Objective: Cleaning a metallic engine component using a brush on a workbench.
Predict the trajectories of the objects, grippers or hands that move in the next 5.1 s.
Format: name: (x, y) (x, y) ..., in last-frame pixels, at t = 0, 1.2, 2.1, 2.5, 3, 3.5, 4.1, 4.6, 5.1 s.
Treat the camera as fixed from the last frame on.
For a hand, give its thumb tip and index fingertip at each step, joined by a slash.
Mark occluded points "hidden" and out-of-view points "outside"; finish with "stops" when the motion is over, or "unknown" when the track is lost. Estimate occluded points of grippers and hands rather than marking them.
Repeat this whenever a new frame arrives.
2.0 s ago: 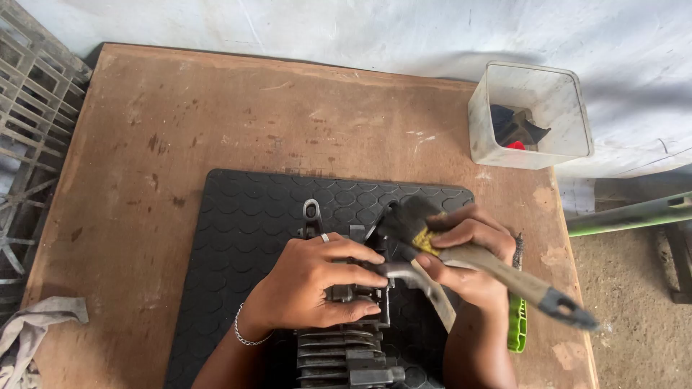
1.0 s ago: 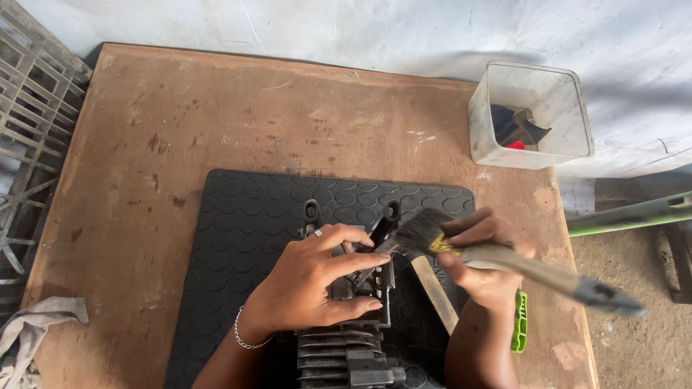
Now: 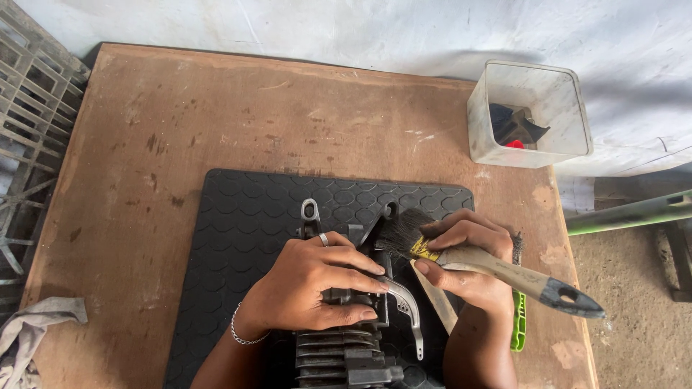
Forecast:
wooden-handled paintbrush: (481, 261) (468, 257) (467, 269) (462, 271) (456, 277) (438, 282) (456, 280) (456, 277) (462, 274)
left hand: (373, 316)/(383, 292) (373, 318)/(384, 291) (375, 311)/(387, 293) (374, 313)/(386, 295) (376, 311)/(384, 292) (366, 310)/(376, 287) (367, 308)/(379, 290) (374, 318)/(385, 294) (378, 297)/(387, 291)
right hand: (418, 268)/(433, 248) (413, 260)/(436, 244) (413, 273)/(434, 261) (412, 268)/(431, 259) (405, 266)/(425, 258) (392, 260)/(412, 253) (399, 279)/(420, 267) (399, 269)/(421, 258) (403, 261)/(426, 249)

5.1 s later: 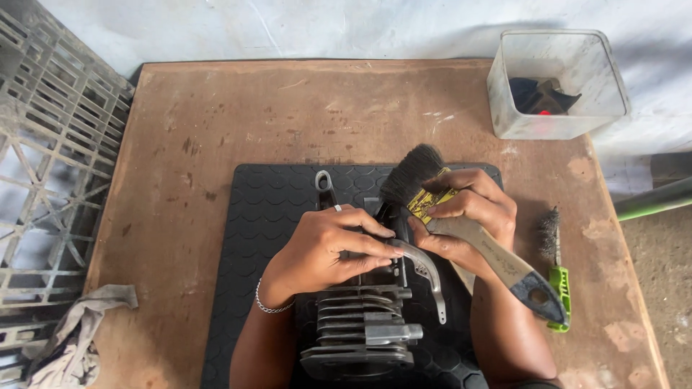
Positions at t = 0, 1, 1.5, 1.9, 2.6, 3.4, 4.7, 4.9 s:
wooden-handled paintbrush: (470, 233) (471, 233) (465, 227) (500, 234) (473, 222) (489, 236) (498, 218) (494, 233)
left hand: (387, 262)/(395, 254) (377, 255)/(385, 255) stops
right hand: (411, 226)/(431, 211) (408, 235)/(425, 225) (405, 221)/(425, 216) (425, 238)/(450, 226) (412, 219)/(433, 212) (418, 242)/(441, 229) (434, 201)/(457, 199) (418, 236)/(446, 225)

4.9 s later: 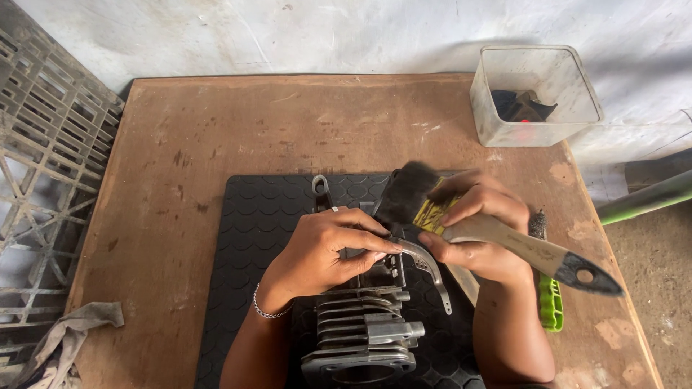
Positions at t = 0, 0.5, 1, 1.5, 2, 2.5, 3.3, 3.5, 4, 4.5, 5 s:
wooden-handled paintbrush: (490, 230) (471, 227) (468, 221) (514, 227) (470, 224) (468, 223) (467, 221) (499, 197) (466, 230) stops
left hand: (380, 253)/(396, 252) (379, 253)/(396, 250) (378, 254)/(393, 233) (380, 256)/(390, 240) stops
right hand: (418, 237)/(444, 225) (409, 228)/(429, 221) (405, 216)/(427, 207) (442, 231)/(470, 220) (409, 221)/(429, 215) (407, 220)/(427, 212) (412, 212)/(432, 202) (442, 183)/(467, 180) (406, 234)/(425, 225) (406, 225)/(426, 216) (407, 223)/(427, 214)

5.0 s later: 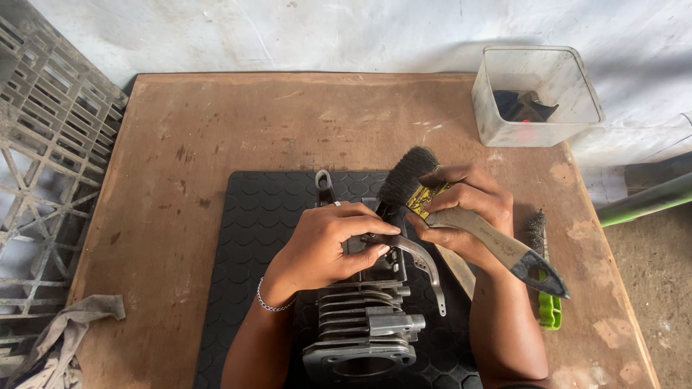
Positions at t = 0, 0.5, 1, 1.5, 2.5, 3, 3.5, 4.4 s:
wooden-handled paintbrush: (471, 223) (471, 218) (515, 203) (485, 216) (525, 210) (524, 223) (493, 249) (502, 269)
curved metal engine lever: (421, 253) (419, 253) (419, 254) (422, 255) (428, 233) (402, 204) (391, 208) (410, 216)
left hand: (381, 249)/(395, 235) (381, 248)/(394, 234) (380, 250)/(394, 237) (382, 249)/(394, 234) (381, 245)/(394, 233) (382, 252)/(388, 226) (375, 242)/(374, 232) (373, 242)/(372, 230)
right hand: (409, 219)/(429, 210) (412, 215)/(433, 207) (450, 195)/(478, 190) (424, 218)/(443, 210) (461, 214)/(491, 201) (463, 226)/(493, 213) (432, 260)/(450, 245) (443, 304)/(460, 278)

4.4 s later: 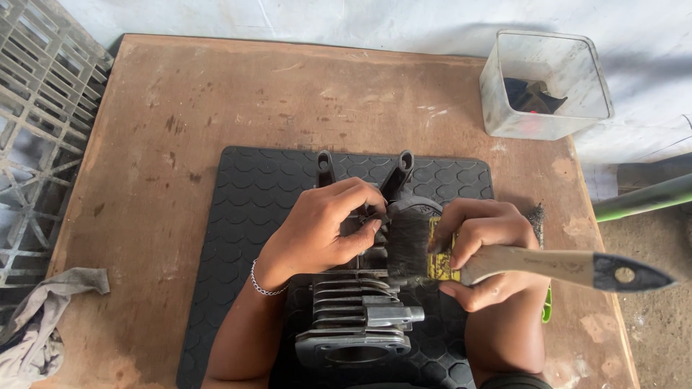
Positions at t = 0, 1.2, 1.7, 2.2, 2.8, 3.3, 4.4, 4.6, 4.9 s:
wooden-handled paintbrush: (508, 261) (471, 290) (497, 278) (493, 262) (486, 254) (485, 248) (532, 245) (495, 255) (485, 243)
curved metal engine lever: (416, 201) (426, 195) (418, 198) (416, 187) stops
left hand: (375, 226)/(376, 213) (371, 207)/(386, 182) (370, 212)/(378, 190) (363, 217)/(388, 201) (364, 216)/(387, 191) stops
right hand: (443, 294)/(464, 268) (407, 274)/(433, 279) (437, 310)/(457, 287) (433, 301)/(451, 254) (421, 284)/(443, 240) (416, 274)/(445, 223) (468, 266)/(519, 211) (425, 286)/(453, 228) (418, 277)/(448, 224)

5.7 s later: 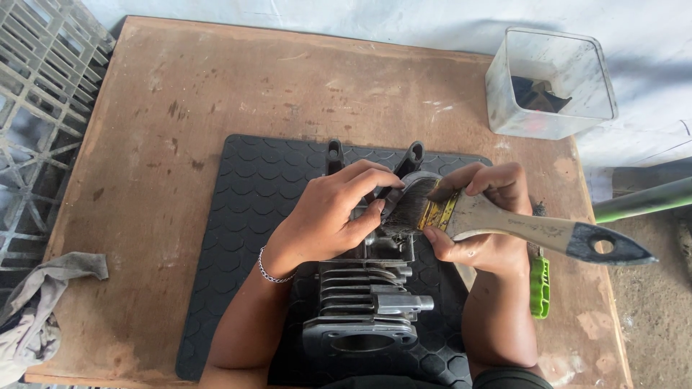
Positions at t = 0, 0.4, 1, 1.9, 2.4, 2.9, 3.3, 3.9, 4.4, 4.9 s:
wooden-handled paintbrush: (500, 220) (506, 225) (492, 239) (502, 218) (539, 212) (490, 243) (490, 238) (497, 224) (564, 229) (491, 245)
right hand: (421, 234)/(476, 198) (428, 227)/(488, 194) (426, 276)/(452, 217) (429, 234)/(479, 194) (483, 210)/(532, 182) (423, 276)/(455, 221) (414, 260)/(462, 212) (427, 236)/(476, 202) (510, 229)/(568, 198) (419, 276)/(453, 221)

